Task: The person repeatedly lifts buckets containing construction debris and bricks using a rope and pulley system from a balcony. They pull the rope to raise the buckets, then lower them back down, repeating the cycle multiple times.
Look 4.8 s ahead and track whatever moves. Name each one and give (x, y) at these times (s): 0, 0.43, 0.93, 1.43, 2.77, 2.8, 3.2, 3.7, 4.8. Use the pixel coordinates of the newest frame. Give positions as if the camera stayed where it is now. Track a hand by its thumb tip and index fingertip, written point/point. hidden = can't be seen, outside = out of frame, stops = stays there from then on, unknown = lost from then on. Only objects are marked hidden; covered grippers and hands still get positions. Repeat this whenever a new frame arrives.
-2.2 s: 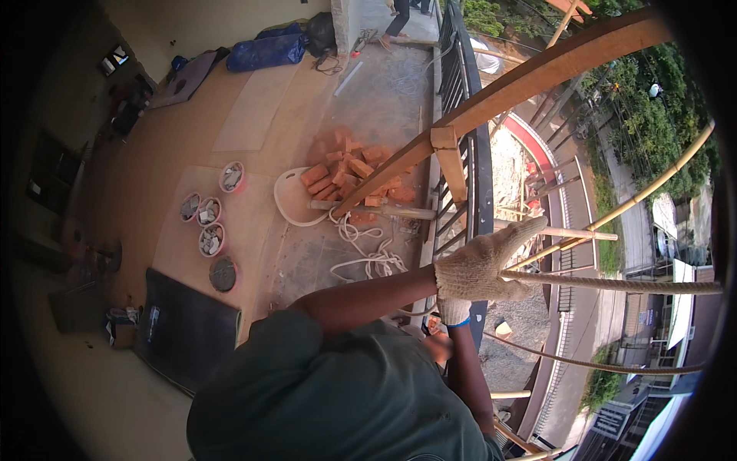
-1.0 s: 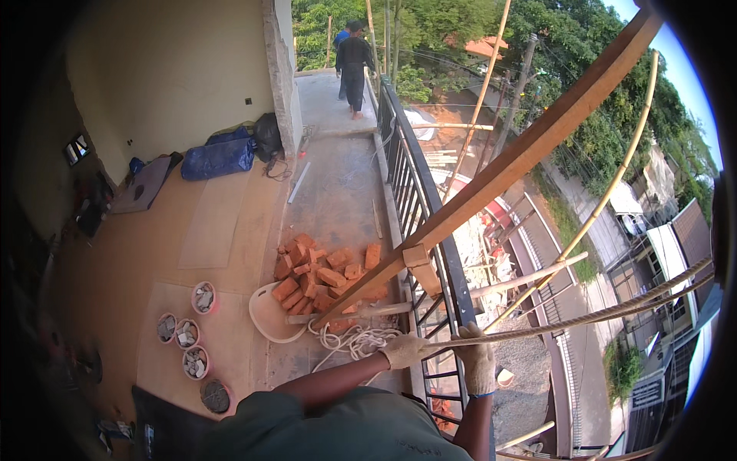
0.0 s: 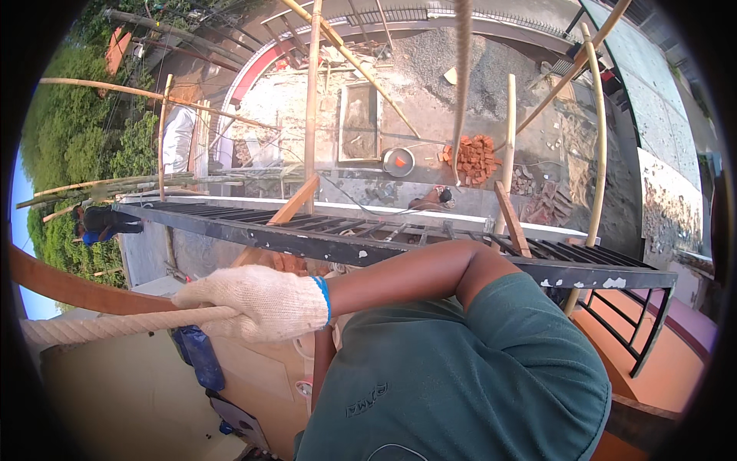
thick white rope: (207, 315) (262, 317) (253, 264) (236, 276) (366, 322) (363, 330) (339, 367) (339, 396) (339, 413)
metal double hook: hidden (470, 160) (390, 146) (264, 169) (336, 399) (331, 398) (329, 409) (337, 402) (352, 403)
left hand: (279, 286)/(275, 282) (207, 306)/(205, 277) (297, 283)/(291, 271) (250, 264)/(263, 262) (368, 267)/(363, 258) (372, 281)/(366, 271) (343, 408)/(346, 402) (359, 443)/(357, 440) (358, 381)/(354, 376)
right hand: (228, 336)/(195, 295) (307, 323)/(300, 310) (244, 294)/(240, 280) (305, 166)/(336, 99) (350, 385)/(353, 382) (349, 388)/(351, 385) (324, 405)/(324, 405) (340, 402)/(336, 400) (348, 429)/(346, 428)

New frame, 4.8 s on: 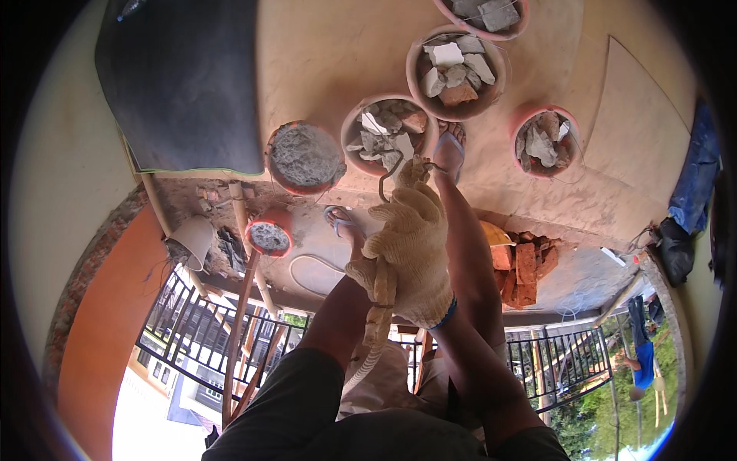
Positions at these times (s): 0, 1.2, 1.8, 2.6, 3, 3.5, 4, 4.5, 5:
thick white rope: (374, 340) (444, 320) (453, 245) (478, 227) (425, 228) (434, 275) (391, 356) (287, 439) (302, 446)
metal double hook: (403, 171) (448, 183) (445, 104) (448, 108) (450, 111) (451, 136) (427, 256) (259, 403) (208, 436)
pink bucket of mixed rubble: (388, 134) (434, 158) (408, 163) (449, 149) (449, 149) (449, 149) (392, 200) (278, 338) (245, 373)
beige bucket of rubble and brick: (456, 73) (456, 73) (456, 73) (454, 71) (456, 72) (458, 75) (460, 92) (318, 249) (230, 331)
left hand: (401, 167)/(414, 172) (424, 115)/(433, 114) (447, 128)/(456, 98) (426, 112)/(422, 109) (433, 112)/(432, 110) (410, 130)/(410, 104) (337, 359)/(343, 355) (292, 446)/(288, 450) (319, 454)/(320, 448)
right hand: (354, 274)/(373, 250) (421, 247)/(410, 216) (413, 125)/(413, 119) (422, 113)/(424, 107) (383, 137)/(385, 130) (395, 189)/(409, 181) (472, 259)/(446, 254) (205, 457)/(210, 436) (210, 429)/(212, 426)

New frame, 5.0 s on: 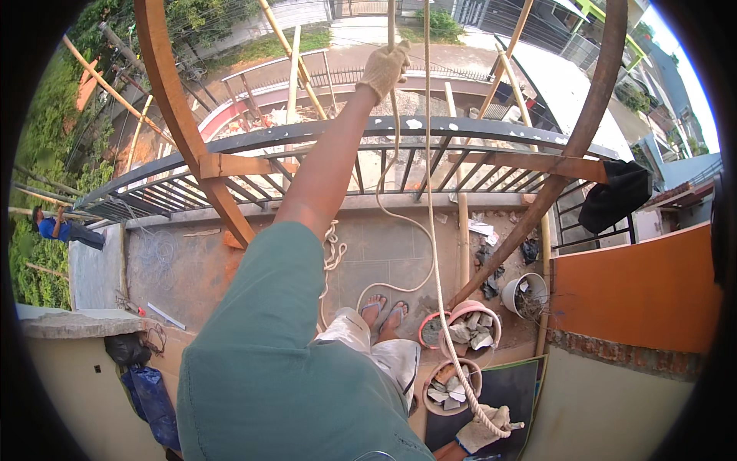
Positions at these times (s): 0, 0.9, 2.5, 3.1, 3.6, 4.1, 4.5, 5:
thick white rope: (432, 219) hidden (263, 108) (219, 135) (266, 51) (310, 25) (231, 101) (231, 97)
metal double hook: (489, 424) (507, 73) hidden hidden hidden hidden hidden hidden
pink bucket of mixed rubble: (473, 330) (375, 120) (389, 107) (391, 135) (396, 120) (392, 94) (394, 128) (406, 131)
beige bucket of rubble and brick: (451, 387) (474, 153) (399, 88) (419, 114) (428, 114) (420, 102) (419, 132) (425, 139)
left hand: (397, 47)/(397, 66) (334, 8)/outside unknown
right hand: (499, 406)/(490, 410) (593, 10)/(594, 43) (393, 42)/(395, 49) (392, 83)/(393, 84) (396, 55)/(392, 56) (390, 82)/(391, 92) (395, 96)/(396, 104) (401, 108)/(401, 115)

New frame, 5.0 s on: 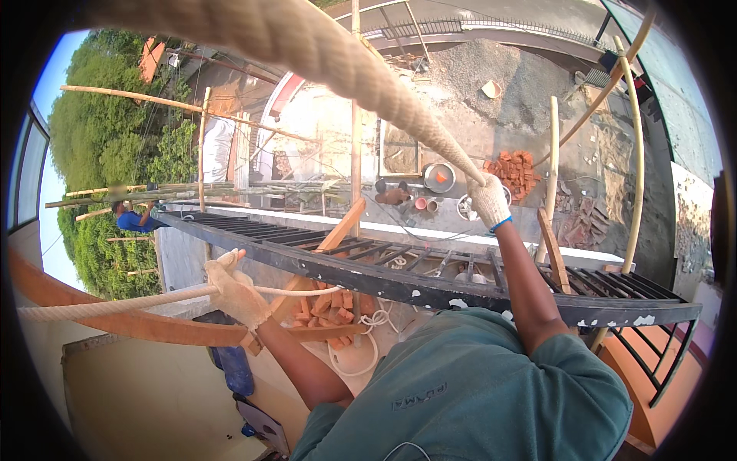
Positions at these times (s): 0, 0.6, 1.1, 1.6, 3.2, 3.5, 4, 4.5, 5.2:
thick white rope: (213, 289) (224, 289) (240, 313) (251, 335) (256, 328) (242, 324) (294, 320) (237, 339) (323, 307)
pink bucket of mixed rubble: (469, 207) (463, 231) (442, 239) hidden hidden hidden hidden hidden hidden
left hand: (211, 262)/(228, 253) (230, 263)/(246, 260) (246, 292)/(261, 292) (254, 315)/(268, 314) (127, 360)/(157, 356) (46, 351)/(79, 364) (192, 333)/(220, 339) unknown
right hand: (465, 176)/(465, 184) (452, 184)/(456, 196) (425, 187)/(429, 203) (413, 203)/(420, 217) (443, 192)/(453, 206) (448, 196)/(450, 201) (456, 188)/(463, 197) (454, 192)/(459, 203) (440, 334)/(549, 242)

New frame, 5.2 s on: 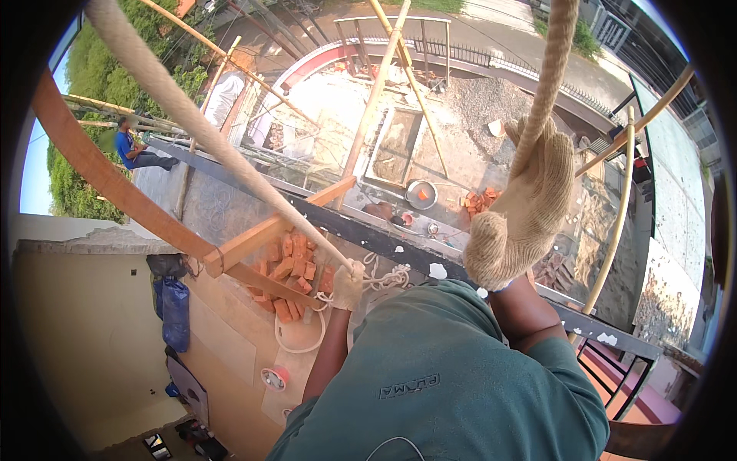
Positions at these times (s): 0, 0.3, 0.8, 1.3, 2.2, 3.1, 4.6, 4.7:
thick white rope: (311, 230) (410, 216) (357, 218) (375, 204) (344, 223) (359, 226) (328, 227) (312, 229)
left hand: (357, 263)/(360, 270) (385, 288)/(381, 286) (319, 211)/(296, 169) (348, 245)/(349, 247) (347, 248)/(350, 245) (358, 250)/(358, 250) (332, 251)/(336, 255) (325, 245)/(328, 248)
right hand: (466, 208)/(556, 136) (309, 200)/(347, 107) (324, 251)/(333, 249) (383, 201)/(361, 153) (343, 228)/(339, 207) (357, 204)/(350, 168) (423, 94)/(423, 115) (409, 110)/(408, 129)

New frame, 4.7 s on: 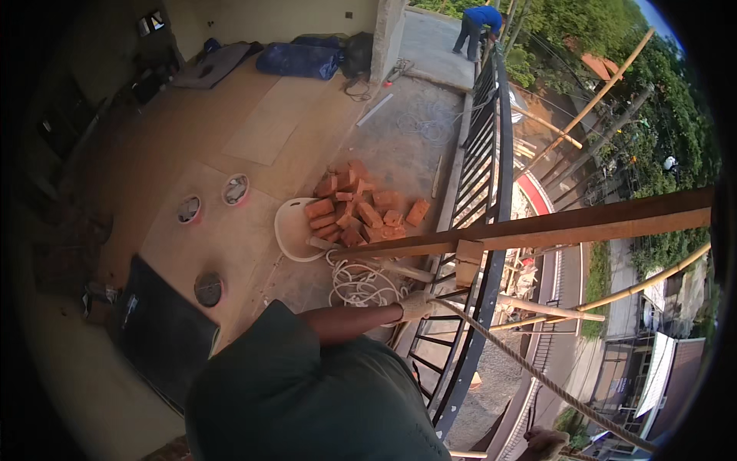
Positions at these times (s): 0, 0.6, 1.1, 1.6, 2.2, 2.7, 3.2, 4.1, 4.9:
thick white rope: (472, 323) (489, 398) (384, 311) (285, 191) (260, 192) (252, 190) (237, 184) (224, 194) (212, 226)
metal double hook: hidden (396, 364) (298, 262) (244, 200) (244, 201) (242, 192) (229, 182) (222, 189) (201, 203)
pink bucket of gray tile pieces: (190, 210) (190, 210) (190, 210) (190, 210) (190, 210) (191, 213) (212, 216) (230, 208) (208, 200)
pink bucket of concrete chunks: (236, 190) (236, 190) (236, 190) (236, 190) (236, 190) (236, 190) (236, 190) (236, 190) (223, 202)
left hand: (436, 308)/(429, 307) (322, 328)/(315, 323) (249, 307)/(250, 306) (221, 330)/(224, 337) (182, 235)/(184, 242) (184, 210)/(189, 215) (206, 221)/(205, 222) (224, 226)/(226, 232) (144, 223)/(143, 228)
right hand: (570, 435)/(558, 431) (411, 370)/(406, 361) (313, 267)/(315, 258) (239, 177)/(253, 186) (249, 181)/(255, 185) (248, 175)/(253, 179) (236, 171)/(240, 175) (220, 191)/(223, 192) (203, 202)/(198, 210)

